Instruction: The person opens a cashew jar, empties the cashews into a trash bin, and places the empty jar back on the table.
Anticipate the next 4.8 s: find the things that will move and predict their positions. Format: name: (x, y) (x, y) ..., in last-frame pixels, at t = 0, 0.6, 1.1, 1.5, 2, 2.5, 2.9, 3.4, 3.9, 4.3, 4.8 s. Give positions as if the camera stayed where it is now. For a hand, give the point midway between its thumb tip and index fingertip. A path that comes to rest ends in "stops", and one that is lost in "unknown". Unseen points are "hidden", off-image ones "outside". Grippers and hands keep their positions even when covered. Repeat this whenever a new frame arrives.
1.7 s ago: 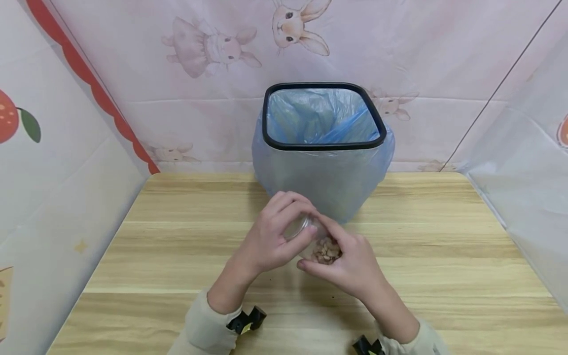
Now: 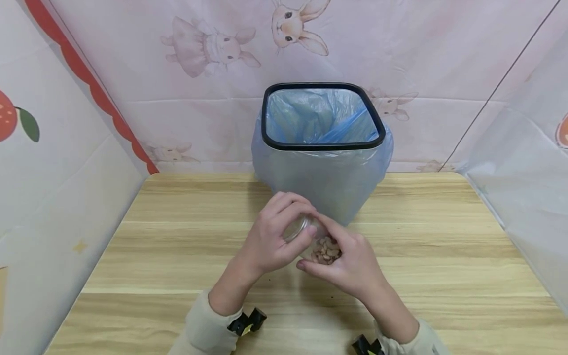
clear round jar lid: (296, 227) (295, 236) (294, 228) (296, 225) (295, 236) (295, 226) (295, 224) (292, 234) (288, 227) (283, 210) (270, 214)
left hand: (313, 222) (314, 235) (312, 225) (314, 224) (311, 233) (310, 221) (310, 220) (309, 230) (303, 221) (288, 208) (280, 209)
right hand: (301, 238) (300, 248) (299, 239) (302, 237) (300, 251) (302, 241) (303, 239) (300, 246) (301, 245) (303, 241) (307, 239)

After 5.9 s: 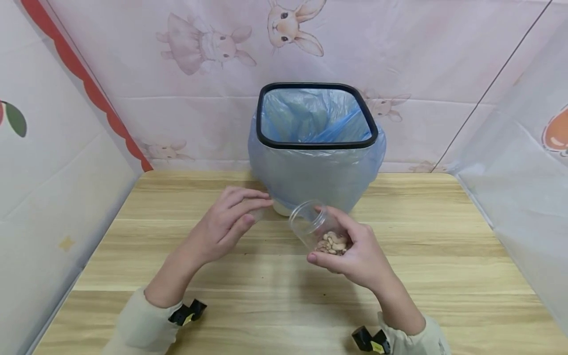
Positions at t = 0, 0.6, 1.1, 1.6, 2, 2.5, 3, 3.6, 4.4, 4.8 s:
clear round jar lid: (248, 216) (229, 220) (215, 218) (213, 223) (215, 228) (216, 231) stops
left hand: (259, 210) (241, 216) (225, 217) (224, 221) (224, 226) (224, 230) (224, 236) (230, 215) (274, 151) (285, 149)

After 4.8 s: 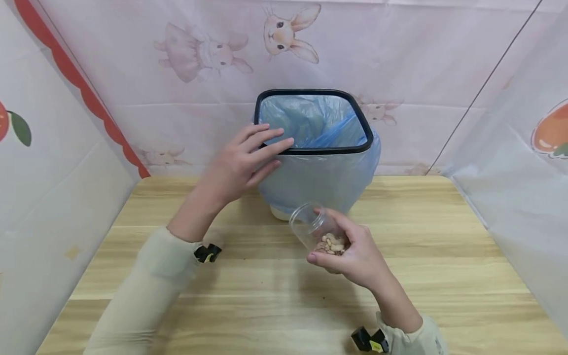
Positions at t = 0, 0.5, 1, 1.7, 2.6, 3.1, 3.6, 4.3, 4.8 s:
clear plastic jar: (319, 231) (335, 211) (362, 162) (357, 115) (352, 103) (349, 106) stops
cashews: (331, 245) (347, 225) (373, 183) (375, 136) (373, 122) (371, 120) (367, 120) (345, 119) (340, 117)
right hand: (309, 232) (324, 212) (346, 161) (344, 113) (336, 101) (332, 106) stops

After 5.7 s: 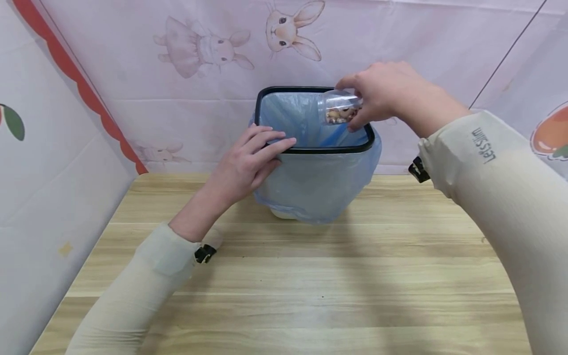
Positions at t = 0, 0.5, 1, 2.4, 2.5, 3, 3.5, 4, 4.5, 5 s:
clear plastic jar: (346, 106) (344, 108) (344, 107) (342, 109) (342, 108) (340, 106) (341, 104) (340, 97) (339, 96) (335, 98)
right hand: (338, 110) (337, 112) (337, 111) (334, 111) (334, 110) (333, 108) (333, 105) (337, 97) stops

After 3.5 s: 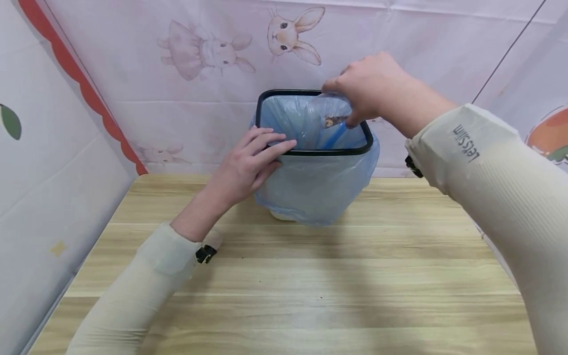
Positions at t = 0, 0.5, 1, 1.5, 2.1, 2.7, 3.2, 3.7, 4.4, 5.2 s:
clear plastic jar: (340, 107) (339, 101) (338, 100) (334, 102) (328, 106) (331, 108) (337, 115) (353, 106) (384, 106) (414, 146)
right hand: (332, 109) (336, 101) (335, 100) (333, 100) (326, 92) (327, 99) (330, 113) (342, 105) (371, 113) (400, 142)

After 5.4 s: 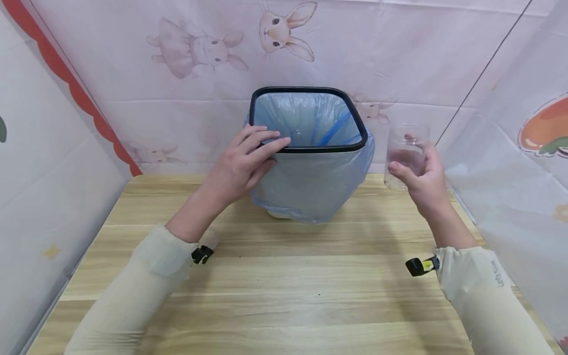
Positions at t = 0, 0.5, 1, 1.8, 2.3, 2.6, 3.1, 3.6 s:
clear plastic jar: (406, 158) (408, 176) (399, 193) (385, 212) (380, 217) stops
right hand: (394, 150) (398, 171) (389, 189) (378, 205) (374, 210) (373, 211) stops

